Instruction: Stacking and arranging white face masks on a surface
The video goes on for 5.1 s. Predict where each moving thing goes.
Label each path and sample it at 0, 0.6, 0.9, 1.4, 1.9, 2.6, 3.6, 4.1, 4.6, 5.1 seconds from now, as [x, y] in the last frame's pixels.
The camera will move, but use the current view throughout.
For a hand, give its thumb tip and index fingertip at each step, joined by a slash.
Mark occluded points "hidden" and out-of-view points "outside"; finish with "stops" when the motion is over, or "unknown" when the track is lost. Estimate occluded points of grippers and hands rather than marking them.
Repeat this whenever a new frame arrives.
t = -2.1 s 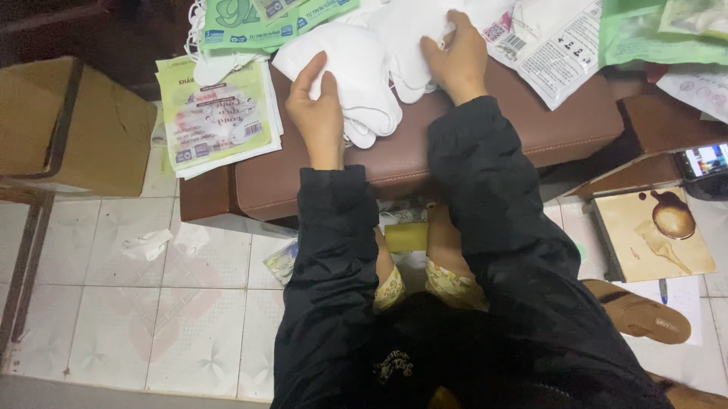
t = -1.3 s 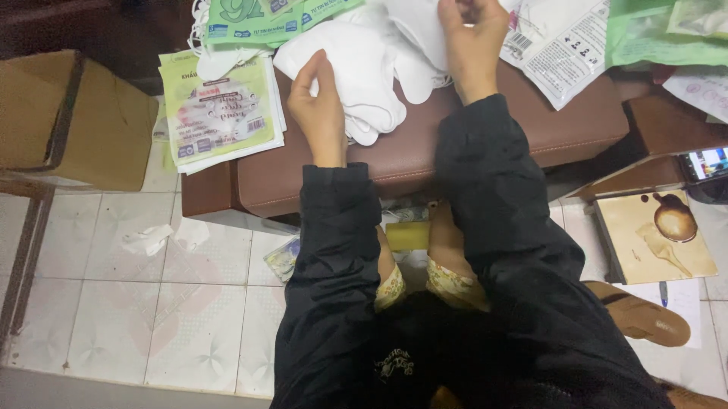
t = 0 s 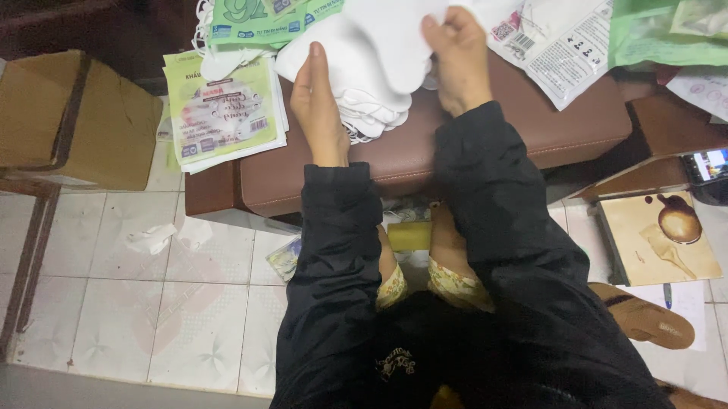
stack of white face masks: [347, 82] [352, 77] [349, 76] [320, 71] [319, 67] [317, 67] [320, 68] [309, 66] [327, 69] [330, 70]
white face mask: [389, 40] [352, 63] [346, 64] hidden hidden hidden hidden hidden hidden hidden
white face mask: hidden [432, 39] [428, 23] [308, 51] [313, 52] [309, 53] hidden hidden hidden hidden
small bunch of white face masks: hidden hidden hidden hidden hidden hidden [379, 107] [372, 72] [435, 37] [429, 47]
left hand: [317, 50]/[320, 44] [332, 74]/[317, 47] [324, 66]/[319, 54] [287, 67]/[290, 90] [290, 72]/[254, 58] [288, 72]/[282, 58] [286, 65]/[291, 59] [270, 69]/[274, 61] [294, 62]/[300, 62] [300, 63]/[302, 57]
right hand: [425, 18]/[439, 29] [446, 50]/[468, 18] outside [414, 33]/[415, 36] [395, 72]/[397, 35] [379, 75]/[396, 28] [397, 33]/[398, 38] [336, 99]/[359, 39] [433, 41]/outside [456, 31]/outside

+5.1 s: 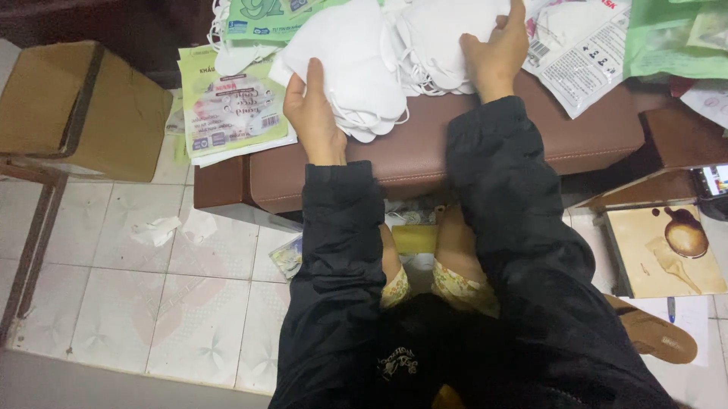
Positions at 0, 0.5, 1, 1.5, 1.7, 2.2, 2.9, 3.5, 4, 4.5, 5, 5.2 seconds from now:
stack of white face masks: [344, 70] [350, 75] [359, 78] [361, 78] [361, 79] [369, 88] [370, 89] [370, 88] [373, 87] [374, 89] [373, 96] [375, 96]
white face mask: [449, 34] [437, 21] [356, 61] [358, 61] [357, 62] hidden hidden hidden hidden hidden hidden hidden
white face mask: hidden hidden hidden [441, 41] [448, 35] [373, 71] [369, 76] [370, 74] hidden hidden hidden hidden
white face mask: hidden hidden hidden hidden hidden hidden [442, 29] [430, 21] [369, 64] [372, 66] hidden hidden
white face mask: hidden hidden hidden hidden hidden hidden hidden hidden [439, 32] [460, 16] [393, 35] [380, 40]
left hand: [314, 62]/[316, 57] [322, 63]/[325, 58] [338, 63]/[334, 57] [339, 63]/[327, 60] [337, 65]/[331, 60] [348, 64]/[333, 63] [349, 65]/[345, 61] [344, 65]/[326, 67] [348, 64]/[344, 59] [352, 63]/[345, 61] [342, 58]/[333, 57] [328, 54]/[339, 67]
right hand: [469, 37]/outside [501, 12]/outside [436, 25]/[437, 24] [472, 29]/[481, 17] outside [417, 35]/[418, 37] [446, 43]/[491, 2] [462, 6]/[477, 22] [442, 41]/[470, 15] outside/[488, 5] [421, 36]/[413, 47] [410, 43]/[407, 62]

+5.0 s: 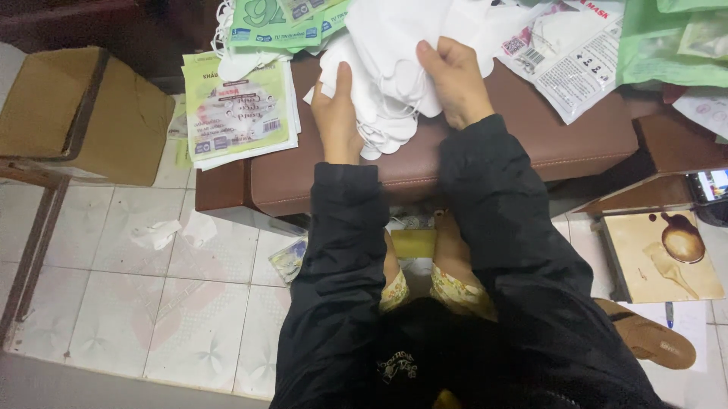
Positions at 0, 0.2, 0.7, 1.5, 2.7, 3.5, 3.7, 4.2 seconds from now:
white face mask: [392, 43] [380, 48] [371, 52] [368, 68] hidden hidden hidden hidden
white face mask: hidden hidden hidden hidden [450, 28] [417, 23] [367, 64] [376, 72]
left hand: [343, 65]/[334, 64] [328, 61]/[340, 73] [328, 53]/[353, 45] [353, 63]/[352, 58] [344, 75]/[335, 58] [334, 56]/[341, 54] [344, 60]/[344, 59] [342, 83]/[348, 66]
right hand: [420, 44]/[412, 55] [409, 51]/[407, 69] [393, 66]/[418, 87] [387, 78]/[399, 95] [407, 56]/[406, 57] [450, 36]/[449, 25] [408, 66]/[402, 63] [456, 59]/[495, 20]

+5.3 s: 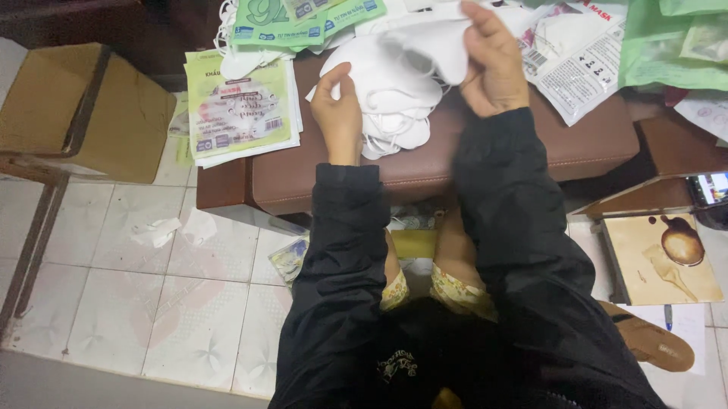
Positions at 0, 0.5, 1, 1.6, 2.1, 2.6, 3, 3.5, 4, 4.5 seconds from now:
stack of white face masks: [381, 97] [378, 93] [381, 94] [386, 99] [380, 94] [380, 94] [381, 97] [315, 67] [303, 69] [360, 77]
white face mask: [438, 40] [374, 73] [378, 78] hidden hidden hidden hidden hidden hidden hidden
white face mask: hidden hidden [442, 44] [409, 58] [383, 71] [379, 71] hidden hidden hidden hidden
white face mask: hidden hidden hidden hidden [454, 37] [459, 26] [381, 48] [306, 49] [291, 50] hidden
small bunch of white face masks: hidden hidden hidden hidden hidden hidden hidden [373, 118] [364, 100] [454, 44]
left hand: [344, 80]/[349, 66] [348, 78]/[297, 48] [352, 80]/[356, 66] [344, 56]/[363, 64] [347, 72]/[347, 74] [345, 81]/[316, 49] [328, 56]/[339, 56] [275, 78]/[279, 79] [259, 85]/[268, 86] [322, 68]/[320, 75]
right hand: [466, 33]/[466, 7] [463, 43]/[483, 18] [485, 58]/[476, 49] [447, 37]/[445, 29] [442, 56]/[485, 16] [468, 26]/[473, 15] [416, 56]/[418, 59] [361, 107]/[396, 43] [359, 109]/[368, 44] [447, 38]/[491, 9]

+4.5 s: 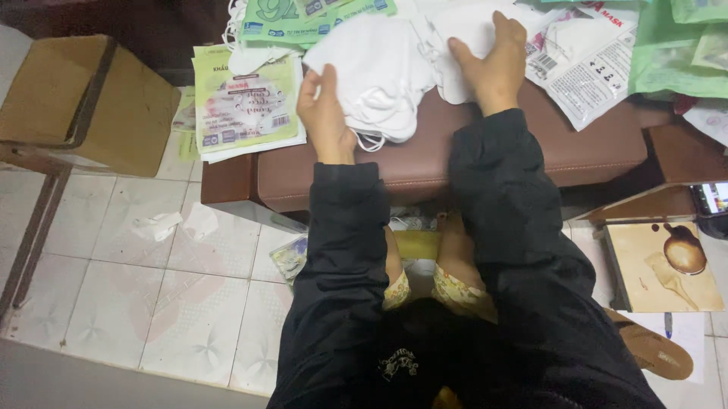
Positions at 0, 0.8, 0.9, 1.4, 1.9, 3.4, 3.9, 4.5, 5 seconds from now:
stack of white face masks: [366, 77] [390, 92] [390, 92] [393, 95] [392, 92] [384, 90] [397, 96] [391, 91] [390, 91]
small bunch of white face masks: [464, 48] [462, 63] [462, 63] [462, 63] hidden hidden hidden hidden hidden
white face mask: hidden [468, 33] [474, 27] [389, 57] [389, 64] hidden hidden hidden hidden
white face mask: hidden hidden hidden hidden [455, 50] [369, 67] hidden hidden hidden
white face mask: hidden hidden hidden hidden hidden [471, 38] [410, 69] [391, 70] hidden
white face mask: hidden hidden hidden hidden hidden hidden hidden [455, 43] [390, 74]
left hand: [329, 67]/[327, 74] [362, 69]/[362, 65] [362, 69]/[362, 65] [368, 63]/[367, 57] [365, 67]/[364, 73] [356, 77]/[361, 63] [370, 61]/[378, 56] [371, 77]/[330, 38] [369, 77]/[367, 53]
right hand: [453, 41]/[498, 13] [507, 17]/[503, 11] [520, 15]/[523, 14] [423, 58]/[423, 59] [488, 42]/[488, 40] [523, 9]/[526, 7] [447, 43]/[451, 41] [486, 28]/[493, 26] [470, 37]/[478, 26]

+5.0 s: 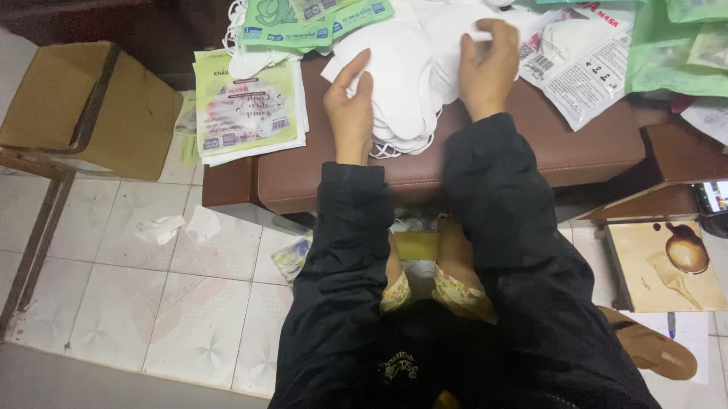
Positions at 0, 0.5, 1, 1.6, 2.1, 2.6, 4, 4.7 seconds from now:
stack of white face masks: [389, 91] [387, 88] [388, 89] [385, 89] [386, 93] [380, 89] [349, 71] [347, 69]
white face mask: [455, 43] [461, 43] [392, 69] [384, 68] hidden hidden hidden hidden
white face mask: hidden hidden hidden [461, 38] [415, 36] [370, 67] [343, 58] [341, 58]
small bunch of white face masks: hidden hidden hidden hidden hidden hidden [405, 121] [449, 51]
left hand: [367, 77]/[365, 54] [362, 76]/[362, 60] [372, 70]/[366, 59] [363, 76]/[353, 56] [354, 55]/[359, 52] [354, 77]/[299, 50] [330, 77]/[301, 60] [324, 76]/[322, 62]
right hand: [469, 37]/[477, 25] [495, 34]/[499, 37] [415, 50]/[424, 58] [491, 35]/[495, 33] [453, 35]/[465, 15] [467, 54]/[504, 21] [421, 59]/[434, 53] [464, 43]/[499, 15]

